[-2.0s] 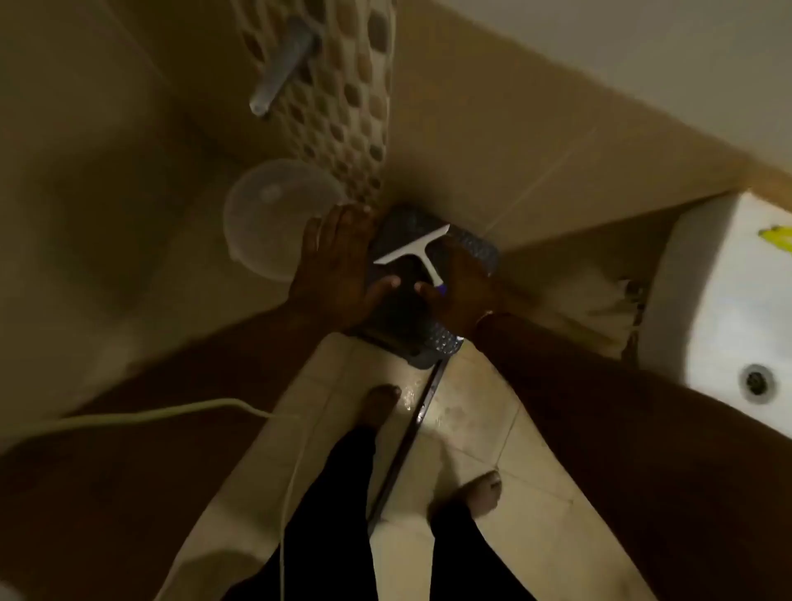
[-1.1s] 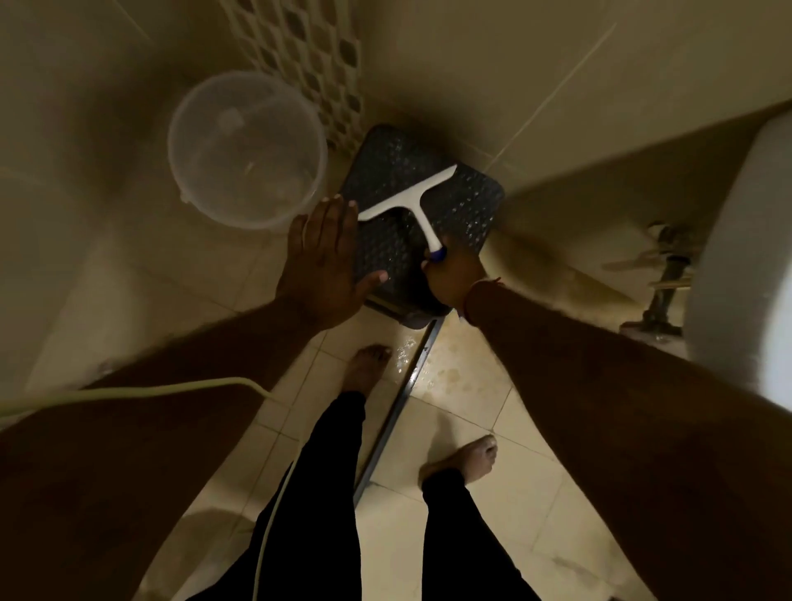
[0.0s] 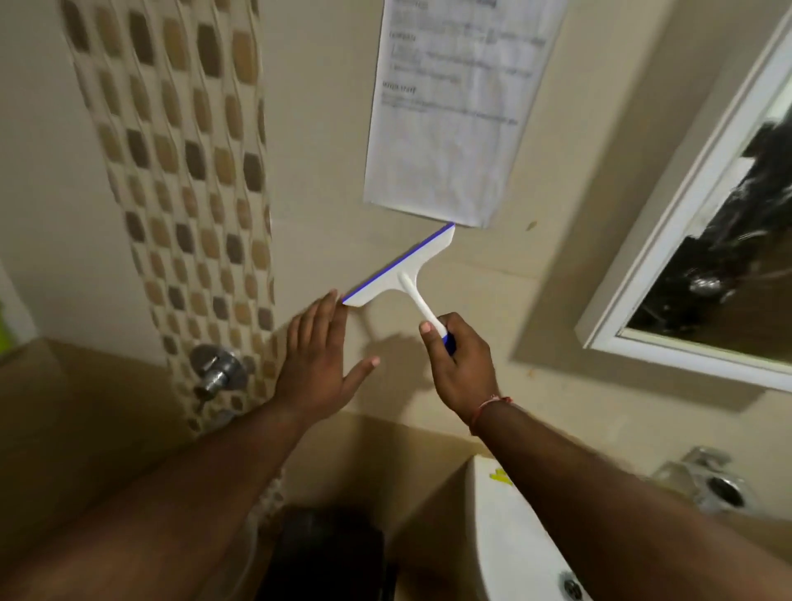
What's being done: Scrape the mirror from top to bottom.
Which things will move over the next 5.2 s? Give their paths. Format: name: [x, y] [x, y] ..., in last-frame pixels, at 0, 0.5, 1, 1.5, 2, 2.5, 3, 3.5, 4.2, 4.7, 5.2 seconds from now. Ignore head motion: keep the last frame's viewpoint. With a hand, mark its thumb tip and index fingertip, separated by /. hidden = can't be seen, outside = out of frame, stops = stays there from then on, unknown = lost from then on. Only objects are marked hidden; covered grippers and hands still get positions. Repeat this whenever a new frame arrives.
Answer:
white squeegee with blue blade: [406, 275] [622, 66] outside outside outside outside outside outside outside [762, 306] [747, 319]
left hand: [375, 356]/[340, 302] [549, 219]/[512, 126] outside outside outside outside outside [762, 94]/[774, 12] [674, 221]/[673, 167] [635, 286]/[632, 238] [624, 310]/[617, 262]
right hand: [428, 323]/[440, 346] [639, 165]/[634, 202] outside outside outside outside outside outside outside [736, 367]/[791, 322] [726, 380]/[776, 341]

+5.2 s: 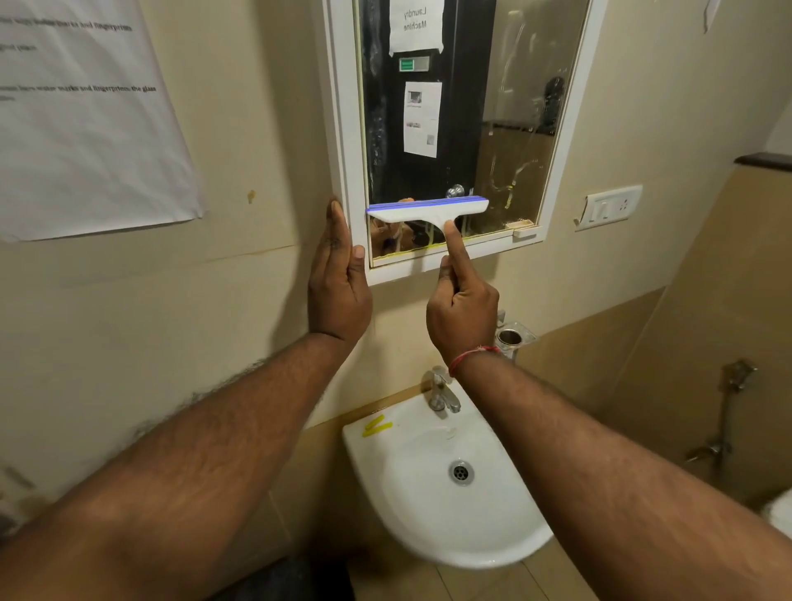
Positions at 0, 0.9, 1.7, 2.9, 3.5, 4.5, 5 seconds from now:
white squeegee with blue blade: [436, 214] [436, 252] [445, 227] outside outside outside [490, 162]
left hand: [357, 246]/[331, 205] [355, 268]/[332, 228] [351, 262]/[337, 226] outside outside outside [357, 100]/[312, 37]
right hand: [449, 267]/[460, 223] [450, 298]/[455, 254] [466, 263]/[452, 222] outside outside [543, 5]/outside [513, 198]/[511, 165]

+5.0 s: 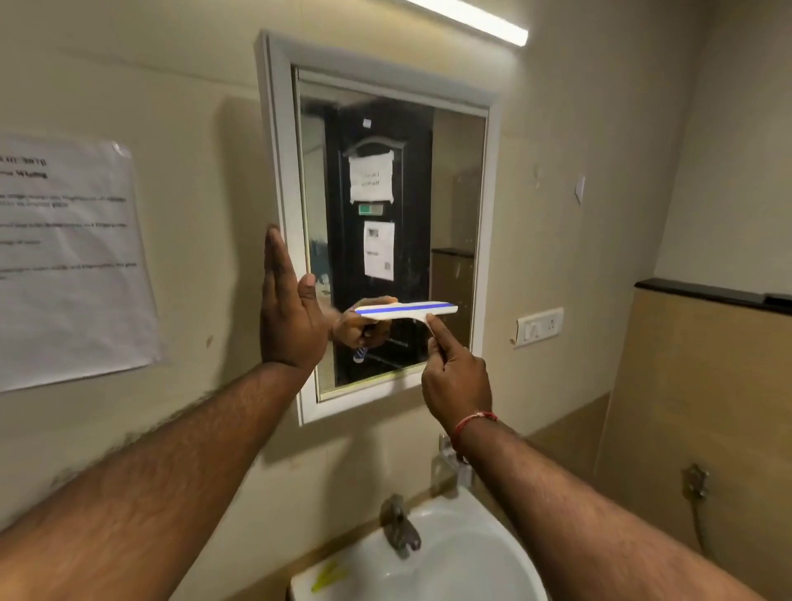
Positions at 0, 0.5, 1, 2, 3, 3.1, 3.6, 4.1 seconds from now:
white squeegee with blue blade: [417, 312] [410, 368] [410, 377] [417, 117] [405, 94] [406, 95] [408, 118] [409, 211]
left hand: [305, 274]/[270, 235] [308, 351]/[278, 320] [309, 367]/[278, 333] [292, 70]/outside [296, 85]/[297, 34] [297, 86]/[299, 35] [298, 88]/[272, 5] [308, 185]/[260, 120]
right hand: [438, 341]/[434, 314] [431, 400]/[428, 366] [432, 406]/[426, 373] [442, 136]/[433, 111] [429, 112]/[426, 86] [430, 114]/[427, 87] [424, 148]/[423, 115] [430, 244]/[425, 206]

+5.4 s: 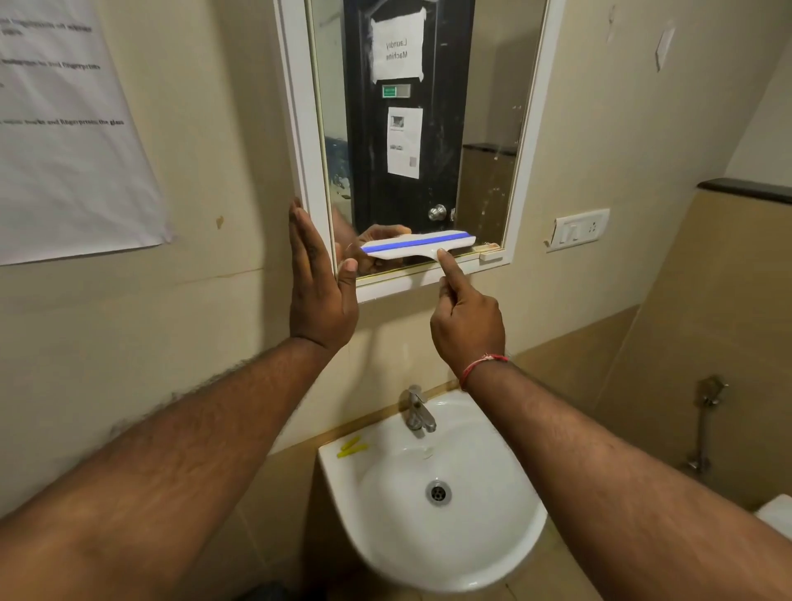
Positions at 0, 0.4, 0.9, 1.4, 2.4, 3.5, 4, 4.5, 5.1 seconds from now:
white squeegee with blue blade: [427, 249] [425, 270] [424, 265] [462, 201] outside outside outside [494, 95] [485, 151]
left hand: [347, 250]/[299, 214] [351, 254]/[299, 217] [352, 259]/[299, 216] [337, 112]/[268, 51] outside outside outside [342, 22]/outside [347, 136]/[280, 78]
right hand: [447, 285]/[449, 246] [447, 302]/[448, 261] [449, 284]/[440, 258] [494, 219]/[477, 194] outside outside [533, 14]/outside [512, 132]/[512, 90] [503, 188]/[507, 153]

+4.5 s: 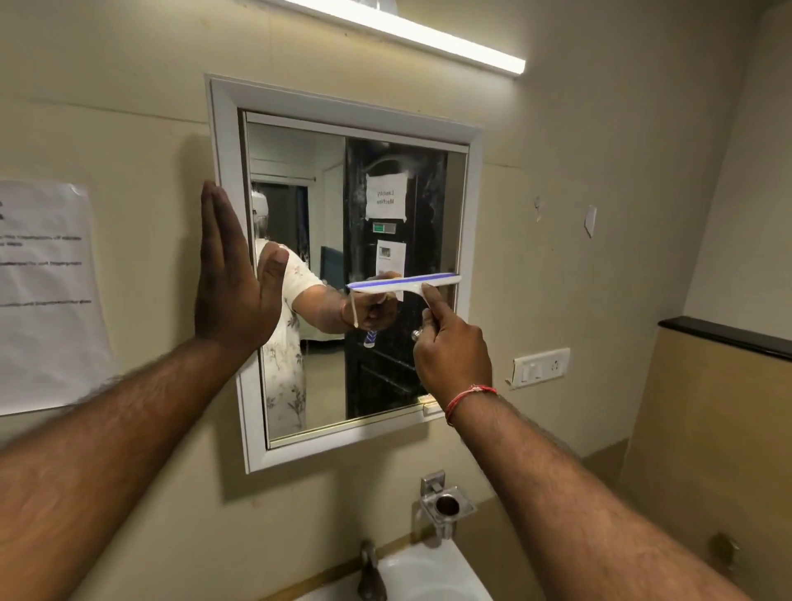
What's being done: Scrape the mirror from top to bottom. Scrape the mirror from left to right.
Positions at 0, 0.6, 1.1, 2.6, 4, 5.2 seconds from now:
white squeegee with blue blade: [413, 285] [411, 326] [409, 372] [412, 377] [248, 186] [260, 196]
left hand: [273, 245]/[212, 197] [277, 320]/[220, 281] [280, 352]/[223, 318] [289, 379]/[227, 330] [217, 90]/[223, 72] [216, 93]/[222, 73]
right hand: [430, 315]/[429, 281] [427, 359]/[432, 327] [422, 406]/[428, 372] [430, 400]/[428, 371] [290, 212]/[258, 186] [309, 208]/[277, 183]

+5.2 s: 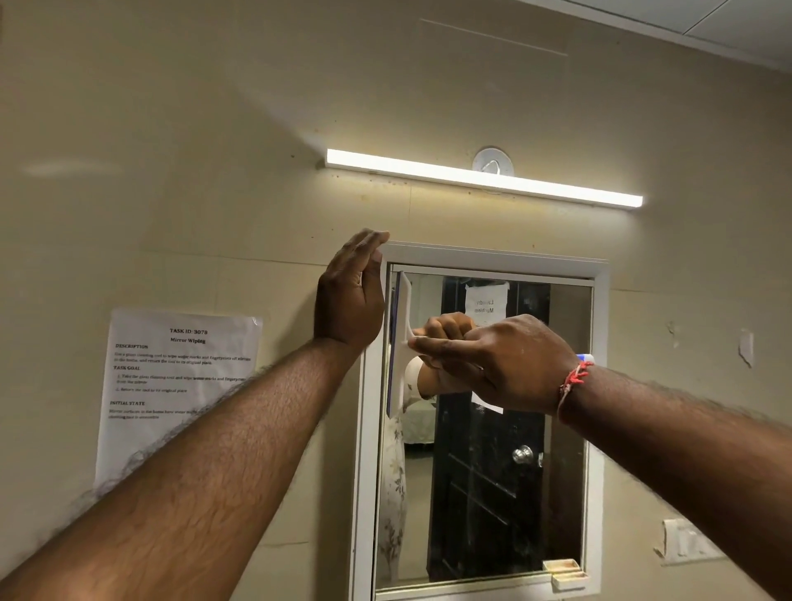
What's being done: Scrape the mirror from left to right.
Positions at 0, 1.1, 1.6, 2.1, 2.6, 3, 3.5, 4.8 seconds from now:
white squeegee with blue blade: [405, 340] [401, 337] [404, 339] [438, 343] [502, 346] [535, 346] [563, 347] [599, 350]
right hand: [449, 353]/[419, 327] [442, 360]/[413, 328] [451, 359]/[423, 329] [483, 354]/[455, 330] [550, 365]/[519, 337] [583, 360]/[554, 330] [610, 358]/[581, 332] [650, 362]/[618, 337]

